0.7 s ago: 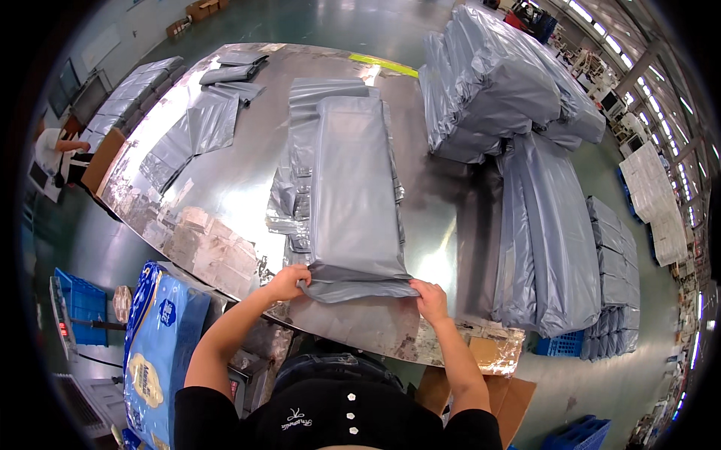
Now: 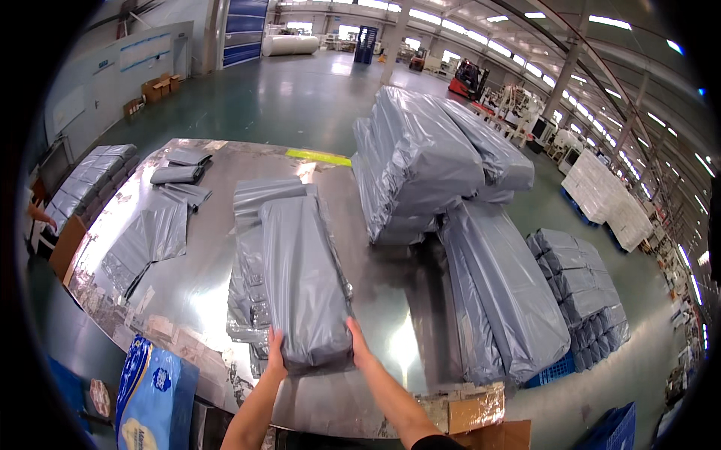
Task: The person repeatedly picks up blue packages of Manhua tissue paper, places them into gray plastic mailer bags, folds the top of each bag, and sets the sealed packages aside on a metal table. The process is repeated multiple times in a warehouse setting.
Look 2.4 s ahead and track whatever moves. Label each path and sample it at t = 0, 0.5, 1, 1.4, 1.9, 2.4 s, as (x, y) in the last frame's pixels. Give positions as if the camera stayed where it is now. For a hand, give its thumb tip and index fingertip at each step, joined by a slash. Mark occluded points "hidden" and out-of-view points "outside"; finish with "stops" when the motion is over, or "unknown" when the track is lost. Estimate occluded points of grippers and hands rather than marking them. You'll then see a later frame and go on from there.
filled gray plastic mailer bag: (306, 281) (397, 283) (537, 272) (516, 270) stops
blue Manhua tissue package: (152, 407) (152, 407) (152, 407) (152, 407) (186, 363) (246, 320)
left hand: (279, 333)/(281, 330) (379, 420)/(377, 390) (545, 375)/(527, 347) (289, 332)/(282, 310) (195, 380)/(193, 389) (279, 407)/(261, 385)
right hand: (350, 321)/(345, 323) (481, 418)/(490, 371) (602, 347)/(594, 342) (576, 375)/(598, 370) (254, 356)/(250, 361) (337, 373)/(331, 346)

